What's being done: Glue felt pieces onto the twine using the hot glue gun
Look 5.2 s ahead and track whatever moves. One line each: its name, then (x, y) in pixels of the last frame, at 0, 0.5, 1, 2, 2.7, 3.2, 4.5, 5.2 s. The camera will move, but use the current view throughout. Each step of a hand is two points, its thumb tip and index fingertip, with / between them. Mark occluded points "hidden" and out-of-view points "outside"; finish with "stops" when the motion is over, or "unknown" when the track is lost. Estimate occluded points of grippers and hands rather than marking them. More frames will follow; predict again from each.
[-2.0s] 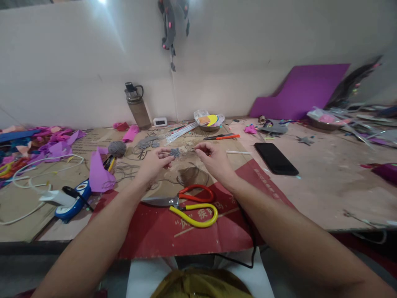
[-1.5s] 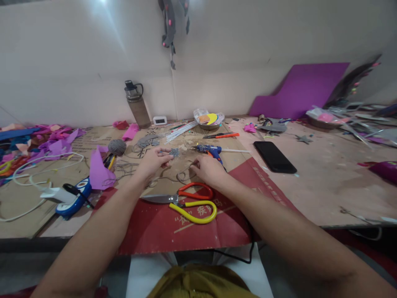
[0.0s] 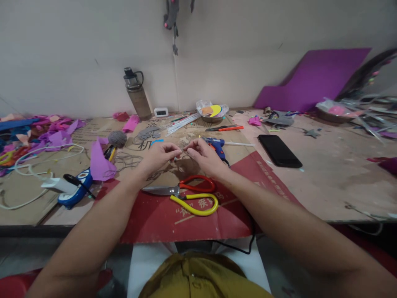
blue hot glue gun: (216, 144) (216, 144) (216, 144) (216, 144) (216, 144) (216, 144) (205, 133) (192, 143)
length of gray twine: (181, 161) (177, 145) (172, 172) stops
left hand: (183, 152)/(180, 157) (165, 135)/(164, 139) (162, 154)/(164, 153) (171, 155)/(168, 153) (165, 150)/(162, 152) (167, 158)/(168, 152) (170, 158)/(169, 153) (171, 157)/(170, 153)
right hand: (188, 151)/(188, 149) (190, 145)/(189, 150) (193, 162)/(194, 168) (195, 162)/(197, 166) (196, 164)/(197, 166) (190, 156)/(197, 164) (208, 146)/(205, 142) (197, 156)/(194, 152)

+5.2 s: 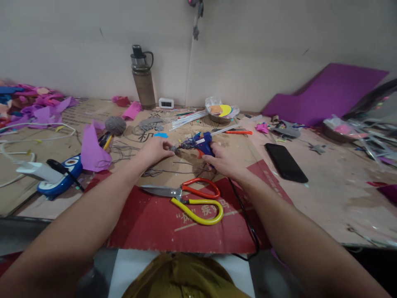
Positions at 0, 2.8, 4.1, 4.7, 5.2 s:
blue hot glue gun: (202, 142) (201, 143) (218, 144) stops
length of gray twine: (174, 171) (174, 171) (174, 171) (181, 159) (179, 154)
left hand: (174, 154)/(172, 149) (173, 154)/(171, 149) (177, 161)/(175, 160) (179, 151)/(175, 153) (174, 147)/(172, 149)
right hand: (203, 156)/(200, 152) (202, 156)/(199, 151) (214, 148)/(217, 145) (191, 151)/(189, 153) (186, 149)/(182, 149)

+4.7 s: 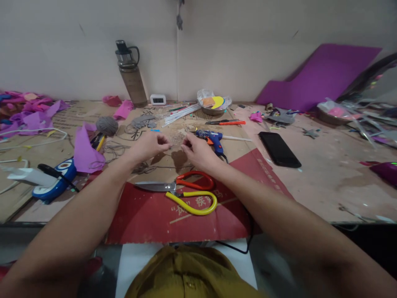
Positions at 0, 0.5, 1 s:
right hand: (183, 146)/(182, 148) (179, 145)/(175, 144) (181, 146)/(172, 145)

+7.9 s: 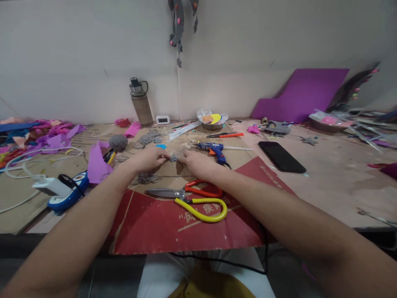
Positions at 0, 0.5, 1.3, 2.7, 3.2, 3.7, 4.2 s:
left hand: (166, 159)/(171, 161) (159, 148)/(165, 148) (140, 131)/(146, 129) (134, 127)/(140, 125) (137, 130)/(143, 127) (157, 152)/(167, 151) (161, 161)/(174, 160)

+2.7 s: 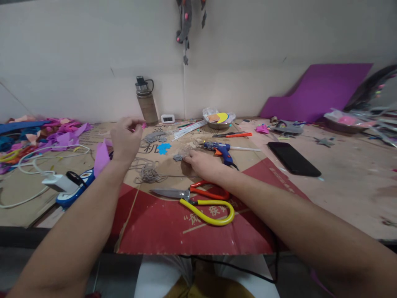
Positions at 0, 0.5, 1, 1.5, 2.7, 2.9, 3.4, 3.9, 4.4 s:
left hand: (140, 125)/(145, 123) (142, 128)/(148, 125) (162, 151)/(172, 150) (166, 160)/(178, 159) (169, 161)/(179, 159) (172, 160)/(176, 152) (176, 161)/(178, 158) (174, 161)/(177, 150) (175, 162)/(178, 148)
right hand: (192, 163)/(187, 164) (192, 162)/(187, 164) (192, 162)/(187, 164) (192, 162)/(186, 163) (192, 162)/(186, 163) (192, 162)/(186, 162) (191, 160)/(188, 158) (188, 156)/(186, 154) (186, 154)/(182, 153)

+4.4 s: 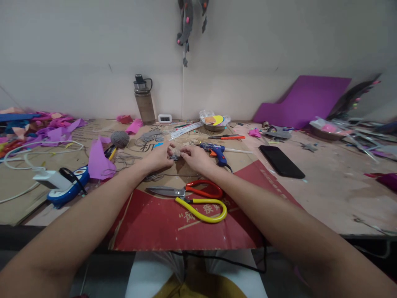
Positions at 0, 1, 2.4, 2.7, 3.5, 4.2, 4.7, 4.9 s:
blue hot glue gun: (216, 151) (216, 151) (215, 146) (214, 142) (202, 136) stops
small gray felt star: (176, 155) (185, 145) (173, 141) stops
length of gray twine: (173, 175) (179, 166) (178, 166) (176, 166) (182, 164) (185, 159) stops
left hand: (171, 162)/(175, 148) (183, 150)/(180, 151) (173, 146)/(169, 150) stops
right hand: (183, 154)/(179, 153) (189, 146)/(190, 148) (214, 153)/(217, 156) (218, 150)/(217, 150) (202, 150)/(204, 144) stops

